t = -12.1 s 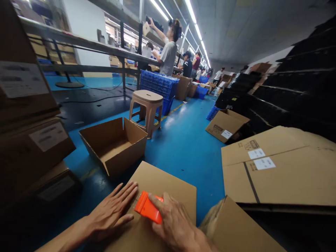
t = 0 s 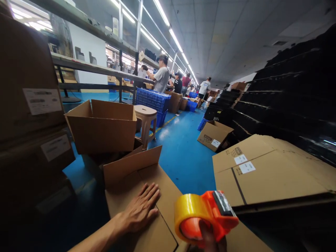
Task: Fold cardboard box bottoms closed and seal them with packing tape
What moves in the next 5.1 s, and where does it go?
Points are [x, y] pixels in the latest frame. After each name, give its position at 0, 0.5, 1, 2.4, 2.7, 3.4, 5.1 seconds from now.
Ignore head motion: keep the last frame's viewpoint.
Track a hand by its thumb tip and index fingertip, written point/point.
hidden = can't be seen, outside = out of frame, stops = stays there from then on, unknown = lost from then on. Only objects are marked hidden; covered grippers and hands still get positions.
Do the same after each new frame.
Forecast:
orange tape dispenser: [205, 217] [186, 200] [172, 188] [174, 199] [166, 203] [144, 215] [137, 218]
brown cardboard box: [147, 203] [136, 199] [147, 200] [137, 218] [137, 219] [127, 218] [130, 225]
left hand: [157, 214]/[162, 192] [157, 240]/[166, 210] [115, 166]/[123, 169] [110, 212]/[112, 212] [117, 224]/[121, 215] [123, 216]/[131, 212] [92, 217]/[85, 213]

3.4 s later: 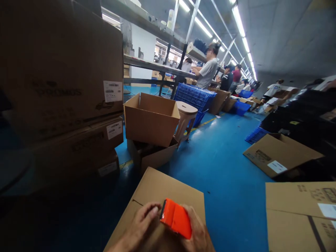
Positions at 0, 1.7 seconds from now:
orange tape dispenser: [176, 218] [169, 218]
left hand: [157, 210]/[163, 208] [131, 195]/[125, 187]
right hand: [179, 224]/[178, 210] [174, 230]/[167, 203]

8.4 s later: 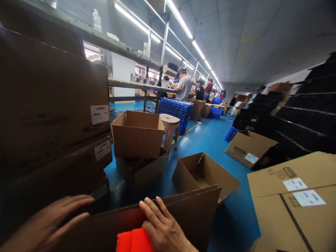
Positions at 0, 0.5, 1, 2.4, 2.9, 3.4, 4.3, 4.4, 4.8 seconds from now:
orange tape dispenser: [134, 242] [139, 240] [177, 215] [174, 207] [174, 203] [173, 199] [181, 198] [182, 198] [185, 197]
brown cardboard box: [152, 224] [149, 215] [141, 206] [147, 202] [147, 208] [147, 215] [152, 212] [152, 214] [152, 216]
right hand: [145, 231]/[146, 228] [151, 242]/[149, 232] [187, 205]/[183, 188] [181, 201]/[173, 207] unknown

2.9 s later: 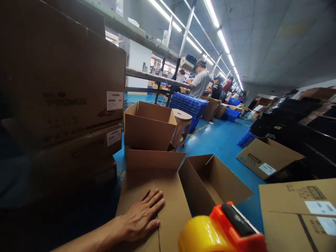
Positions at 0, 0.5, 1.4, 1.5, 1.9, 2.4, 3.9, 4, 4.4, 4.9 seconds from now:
orange tape dispenser: [181, 200] [180, 196] [188, 196] [188, 196] [191, 196] [197, 214] [156, 225] [155, 225] [155, 222] [173, 225]
brown cardboard box: [152, 200] [151, 206] [156, 204] [156, 206] [155, 208] [156, 220] [149, 216] [149, 217] [155, 215] [158, 215]
left hand: [159, 226]/[166, 202] [151, 200]/[157, 191] [145, 202]/[147, 191] [145, 206]/[147, 193] [135, 199]/[137, 192] [134, 207]/[137, 200] [116, 198]/[114, 206] [117, 201]/[117, 209] [117, 205]/[113, 191] [128, 236]/[138, 202]

